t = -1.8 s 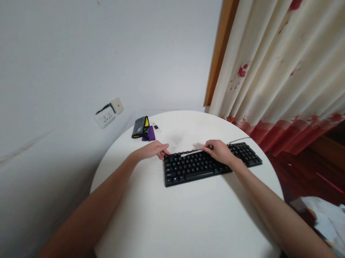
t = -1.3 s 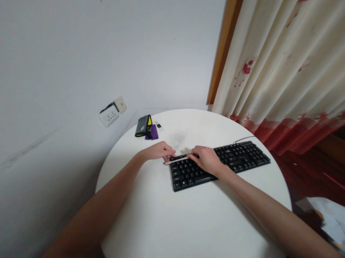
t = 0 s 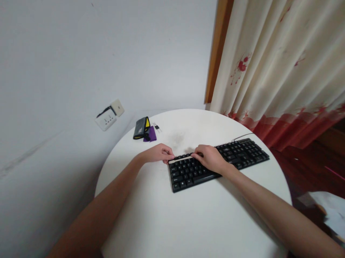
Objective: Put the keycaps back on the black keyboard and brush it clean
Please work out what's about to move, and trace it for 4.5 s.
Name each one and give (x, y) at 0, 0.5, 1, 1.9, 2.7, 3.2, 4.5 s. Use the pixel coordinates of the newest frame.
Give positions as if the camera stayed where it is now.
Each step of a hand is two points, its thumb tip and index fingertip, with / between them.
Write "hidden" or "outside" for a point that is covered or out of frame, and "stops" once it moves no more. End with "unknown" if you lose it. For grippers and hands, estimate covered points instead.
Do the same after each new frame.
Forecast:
cream toothbrush: (188, 158) (186, 158) (192, 155) (196, 159) (188, 162) (206, 156) (217, 151)
right hand: (192, 155)/(196, 158) (190, 155)/(193, 158) (197, 152)/(198, 155) (200, 156)/(204, 159) (193, 160)/(196, 162) (209, 153)/(213, 156) (218, 148)/(225, 149)

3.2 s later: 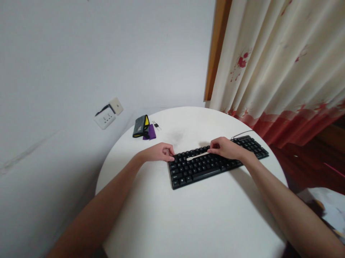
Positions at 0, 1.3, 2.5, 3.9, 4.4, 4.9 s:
cream toothbrush: (205, 153) (216, 148) (233, 143) (229, 138) (228, 139) (214, 143)
right hand: (208, 151)/(212, 153) (217, 145)/(224, 146) (235, 139)/(239, 137) (231, 128)/(235, 133) (231, 130)/(236, 133) (218, 134)/(216, 129)

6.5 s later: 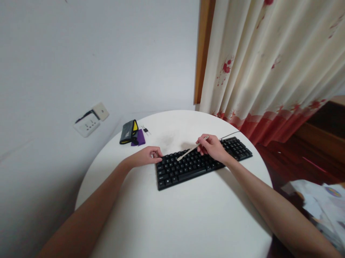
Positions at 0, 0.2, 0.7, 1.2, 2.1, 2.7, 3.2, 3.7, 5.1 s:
cream toothbrush: (193, 148) (192, 149) (202, 146) (205, 144) (205, 142) (205, 142) (208, 142) (224, 138) (252, 135)
right hand: (198, 138)/(197, 144) (198, 139)/(197, 145) (207, 137)/(208, 141) (209, 134)/(208, 139) (209, 128)/(208, 137) (209, 128)/(209, 137) (212, 127)/(211, 136) (230, 128)/(228, 134) (265, 129)/(255, 130)

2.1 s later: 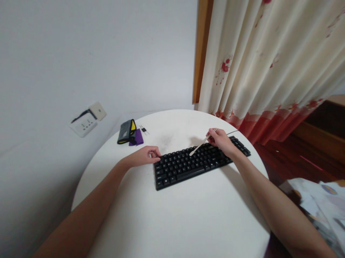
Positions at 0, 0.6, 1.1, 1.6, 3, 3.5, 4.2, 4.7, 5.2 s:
cream toothbrush: (203, 142) (204, 142) (207, 141) (223, 138) (250, 134) (246, 135) (250, 136) (239, 135) (241, 135)
right hand: (208, 127)/(207, 136) (208, 127)/(207, 136) (211, 126)/(210, 135) (229, 128)/(227, 134) (263, 128)/(253, 129) (253, 128)/(246, 130) (261, 131)/(252, 130) (243, 130)/(239, 133) unknown

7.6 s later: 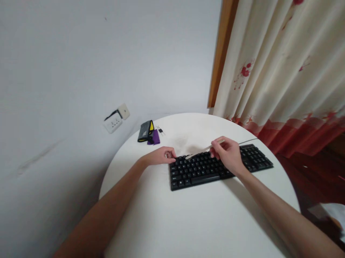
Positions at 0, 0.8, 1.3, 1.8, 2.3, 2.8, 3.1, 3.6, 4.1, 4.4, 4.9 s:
cream toothbrush: (205, 149) (184, 167) (201, 163) (202, 163) (197, 165) (215, 160) (211, 161) (204, 163) (221, 159) (216, 159) (204, 160)
right hand: (213, 140)/(213, 145) (190, 162)/(193, 166) (206, 159)/(212, 162) (206, 160)/(214, 164) (203, 161)/(209, 164) (218, 157)/(226, 160) (214, 158)/(222, 161) (209, 159)/(216, 162) (225, 156)/(229, 158) (219, 156)/(227, 158) (208, 157)/(215, 159)

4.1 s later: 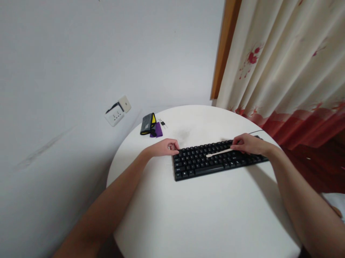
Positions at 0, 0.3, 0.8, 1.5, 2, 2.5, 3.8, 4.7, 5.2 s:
cream toothbrush: (225, 151) (220, 151) (208, 152) (232, 148) (242, 145) (238, 144) (244, 137) (251, 138) (265, 134)
right hand: (230, 148)/(234, 150) (224, 148)/(232, 150) (213, 149)/(219, 151) (236, 145)/(246, 148) (245, 142)/(253, 143) (242, 140)/(249, 141) (243, 131)/(247, 136) (249, 132)/(253, 138) (267, 127)/(264, 131)

